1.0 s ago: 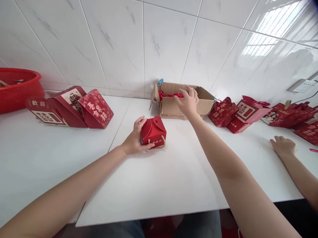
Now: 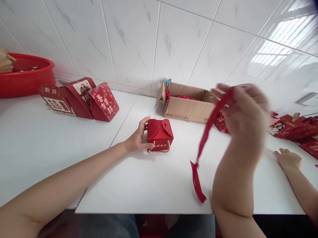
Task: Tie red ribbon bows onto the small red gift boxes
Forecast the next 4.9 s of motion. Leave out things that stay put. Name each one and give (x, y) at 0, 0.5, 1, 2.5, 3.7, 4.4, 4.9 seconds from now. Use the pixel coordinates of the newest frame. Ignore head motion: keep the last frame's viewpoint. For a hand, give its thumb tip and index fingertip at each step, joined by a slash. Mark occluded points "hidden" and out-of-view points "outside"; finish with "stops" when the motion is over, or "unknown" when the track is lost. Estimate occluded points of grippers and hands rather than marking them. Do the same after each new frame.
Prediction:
small red gift box with rope handles: (160, 135) (163, 140) (163, 141) (163, 141) (164, 144) stops
red satin ribbon: hidden (186, 152) (183, 153) (182, 155) (183, 160) stops
left hand: (155, 146)/(151, 116) (156, 147)/(158, 122) (155, 149)/(158, 123) (155, 151)/(159, 124) (156, 153)/(160, 126) stops

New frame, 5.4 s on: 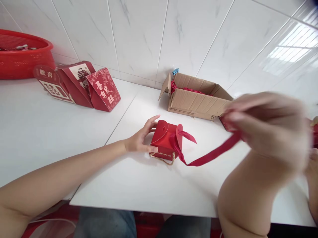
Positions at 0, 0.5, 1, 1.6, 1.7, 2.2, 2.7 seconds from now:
red satin ribbon: (188, 159) (188, 158) (181, 156) (181, 156) (181, 156) (160, 107) (155, 85)
left hand: (157, 152)/(161, 116) (157, 152)/(161, 116) (157, 152)/(161, 118) (152, 122)/(155, 128) (157, 121)/(155, 129) (143, 47)/(143, 63) outside/(117, 15)

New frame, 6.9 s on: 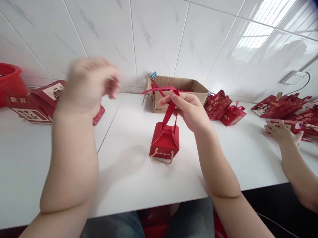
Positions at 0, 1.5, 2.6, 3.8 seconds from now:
small red gift box with rope handles: (165, 142) (165, 134) (160, 140) (162, 138)
red satin ribbon: (169, 111) (162, 95) (165, 97) (168, 103)
left hand: (139, 84)/(137, 94) (168, 92)/(162, 99) (175, 89)/(172, 95) unknown
right hand: (171, 89)/(161, 103) (184, 86)/(177, 84) (168, 98)/(187, 65) (173, 90)/(168, 100)

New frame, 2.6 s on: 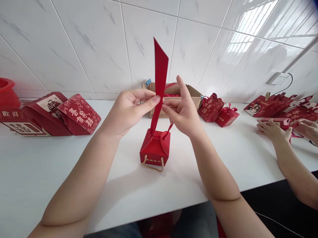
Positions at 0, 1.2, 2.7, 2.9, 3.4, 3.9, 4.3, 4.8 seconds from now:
small red gift box with rope handles: (155, 148) (157, 145) (158, 143) (160, 142) (160, 140) (160, 140) (160, 140) (163, 141)
red satin ribbon: (158, 106) (161, 111) (164, 127) (163, 129) (162, 132) (163, 132) (163, 132) (170, 132)
right hand: (161, 106)/(177, 75) (166, 99)/(162, 108) (180, 140)/(179, 147) (184, 144)/(183, 150) (187, 149)/(189, 158) (187, 150)/(191, 158) (188, 151)/(194, 159) (198, 127)/(196, 124)

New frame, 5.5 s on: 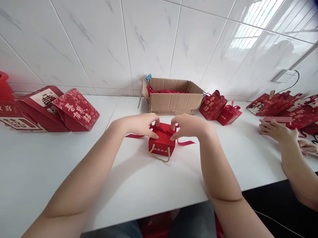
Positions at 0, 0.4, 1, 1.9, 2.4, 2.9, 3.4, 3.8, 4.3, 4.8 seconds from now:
left hand: (159, 138)/(158, 129) (158, 140)/(155, 129) (156, 132)/(153, 133) stops
right hand: (173, 141)/(174, 133) (170, 139)/(170, 133) (174, 136)/(175, 136) (170, 133)/(182, 139) (174, 130)/(176, 134) (173, 125)/(167, 125) (168, 127)/(169, 127) (163, 129)/(167, 126) (164, 131)/(166, 129) (165, 129)/(168, 123)

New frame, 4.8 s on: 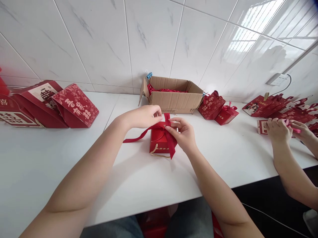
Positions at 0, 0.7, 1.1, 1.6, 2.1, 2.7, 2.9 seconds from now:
left hand: (163, 119)/(159, 120) (161, 134)/(157, 134) (163, 134)/(159, 134) (166, 123)/(170, 121) (172, 115)/(172, 113) (170, 124)/(165, 126) (170, 126)/(167, 123)
right hand: (166, 127)/(168, 121) (168, 133)/(169, 134) (169, 131)/(168, 132) (169, 131)/(167, 131) (168, 128)/(168, 137) (169, 126)/(170, 128) (170, 125)/(178, 122)

